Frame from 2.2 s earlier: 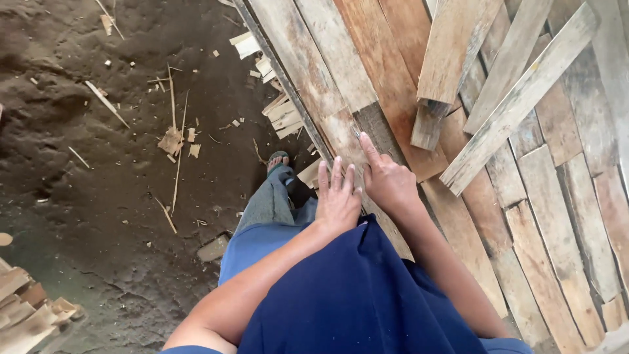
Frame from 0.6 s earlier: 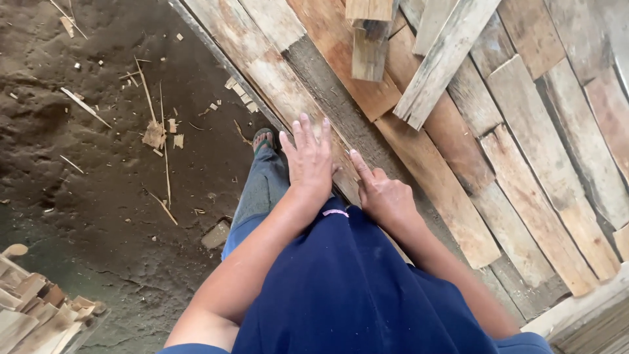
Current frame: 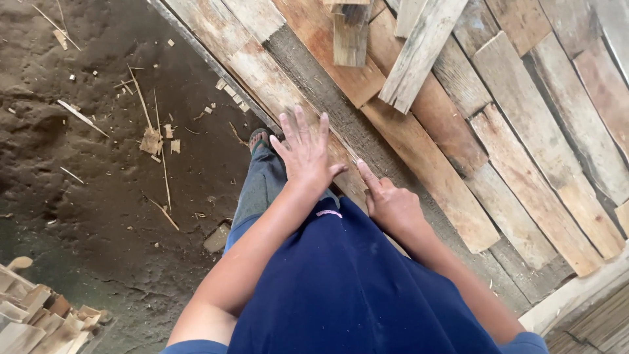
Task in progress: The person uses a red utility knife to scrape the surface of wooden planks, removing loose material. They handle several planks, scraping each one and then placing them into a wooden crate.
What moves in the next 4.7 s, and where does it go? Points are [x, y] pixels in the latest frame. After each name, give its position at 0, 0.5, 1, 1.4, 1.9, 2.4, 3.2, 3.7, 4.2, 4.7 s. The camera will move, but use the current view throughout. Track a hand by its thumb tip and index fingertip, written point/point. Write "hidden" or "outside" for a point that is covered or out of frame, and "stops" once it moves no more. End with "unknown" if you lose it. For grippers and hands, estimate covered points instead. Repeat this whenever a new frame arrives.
red utility knife: [368, 175] [394, 202] [400, 200] [364, 166] [369, 177] [399, 210] [430, 241] [444, 260] [459, 278] [470, 293]
thin brown-stained wooden plank: [344, 172] [357, 185] [361, 189] [346, 173] [351, 183] [363, 194] [380, 209] [385, 214] stops
left hand: [345, 170]/[324, 117] [344, 169]/[322, 114] [354, 181]/[331, 130] [353, 183]/[328, 130] [352, 179]/[327, 129] [356, 174]/[324, 123] [370, 199]/[340, 148] stops
right hand: [368, 196]/[359, 166] [391, 221]/[384, 194] [395, 223]/[388, 190] [360, 191]/[354, 163] [372, 204]/[363, 172] [394, 226]/[388, 196] [417, 254]/[409, 225] [429, 270]/[426, 244] [443, 288]/[436, 260] [457, 303]/[450, 275]

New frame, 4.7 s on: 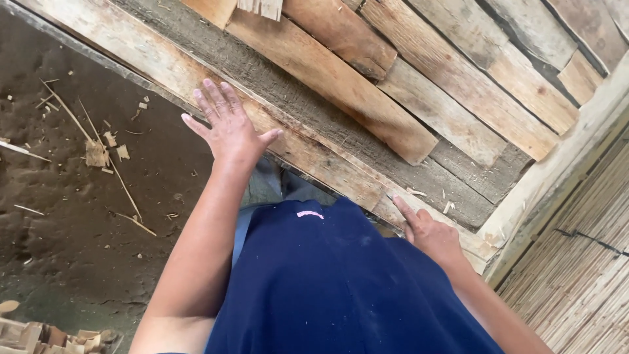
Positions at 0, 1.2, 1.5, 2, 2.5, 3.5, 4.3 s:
red utility knife: [402, 206] [443, 198] stops
thin brown-stained wooden plank: [303, 149] [270, 134] [232, 106] [237, 78] [238, 76] [276, 116] [295, 132]
left hand: [280, 135]/[223, 86] [284, 173]/[282, 176] [312, 186]/[313, 166] [310, 162]/[308, 160] [322, 176]/[321, 159] [301, 135]/[303, 133] [329, 172]/[329, 172]
right hand: [409, 225]/[397, 198] [344, 172]/[350, 169] [325, 181]/[326, 179] [325, 161]/[333, 163] [339, 174]/[342, 172] [386, 227]/[390, 209] [347, 173]/[348, 174]

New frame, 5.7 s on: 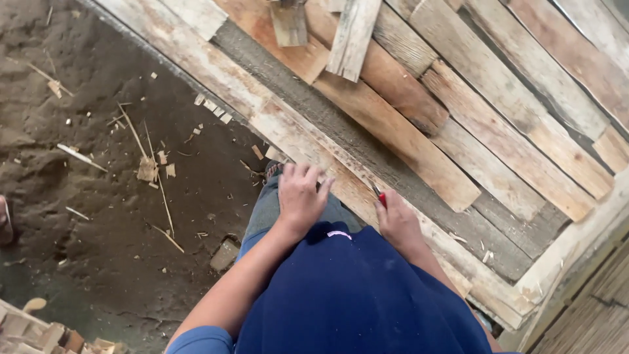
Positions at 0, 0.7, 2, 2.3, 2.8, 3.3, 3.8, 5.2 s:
red utility knife: [381, 198] [280, 114] [316, 152] [307, 141] [307, 140] [316, 154] [342, 174] [379, 189]
thin brown-stained wooden plank: [349, 187] [324, 176] [326, 180] [323, 180] [322, 178] [324, 177] [333, 182] [347, 188]
left hand: [333, 181]/[322, 175] [332, 185]/[303, 145] [326, 184]/[301, 145] [328, 185]/[301, 145] [329, 184]/[300, 144] [327, 183]/[303, 142] [328, 183]/[306, 143] [326, 182]/[303, 137]
right hand: [374, 204]/[380, 199] [287, 121]/[293, 117] [319, 158]/[326, 153] [310, 145]/[317, 143] [313, 146]/[318, 141] [321, 160]/[325, 156] [347, 181]/[350, 177] [368, 195]/[373, 180]

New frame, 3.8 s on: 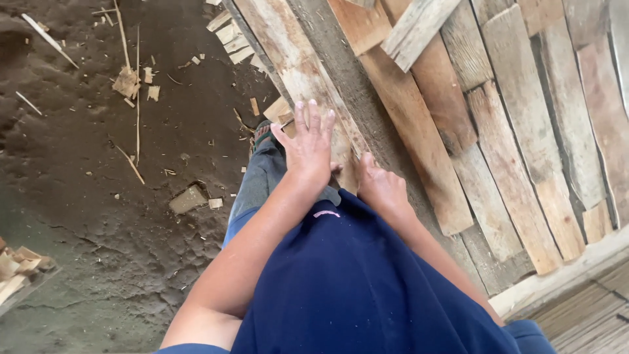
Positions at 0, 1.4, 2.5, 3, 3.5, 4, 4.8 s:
red utility knife: [363, 165] [386, 190] [385, 181] [383, 205] [407, 228] [426, 253] [454, 260]
thin brown-stained wooden plank: [345, 169] [358, 180] [350, 136] [354, 136] [374, 162] [391, 182] [439, 201]
left hand: [338, 168]/[330, 118] [339, 167]/[332, 111] [367, 170]/[363, 157] [367, 190]/[366, 170] [372, 223]/[372, 206] [396, 217]/[390, 214] [431, 249]/[429, 250]
right hand: [363, 174]/[366, 171] [374, 194]/[383, 180] [359, 179]/[363, 175] [359, 196]/[360, 194] [384, 224]/[386, 219] [410, 242]/[413, 232] [444, 262]/[440, 249]

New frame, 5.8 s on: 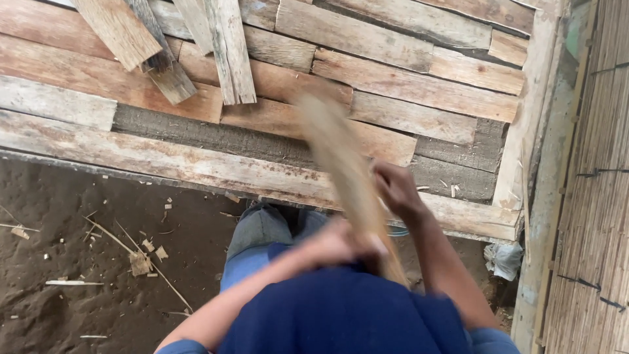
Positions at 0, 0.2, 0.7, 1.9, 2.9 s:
red utility knife: [384, 195] [383, 192] [380, 186] [357, 194] [222, 161]
thin brown-stained wooden plank: [354, 192] [353, 190] [331, 181] [307, 193] [286, 197]
left hand: [383, 242]/[384, 235] [386, 245]/[386, 238] [359, 207]/[362, 212] [282, 203]/[267, 184] [277, 210]/[278, 180]
right hand: [373, 177]/[372, 183] [379, 152]/[376, 164] [356, 200]/[362, 202] [345, 203]/[354, 181] [221, 163]/[228, 155]

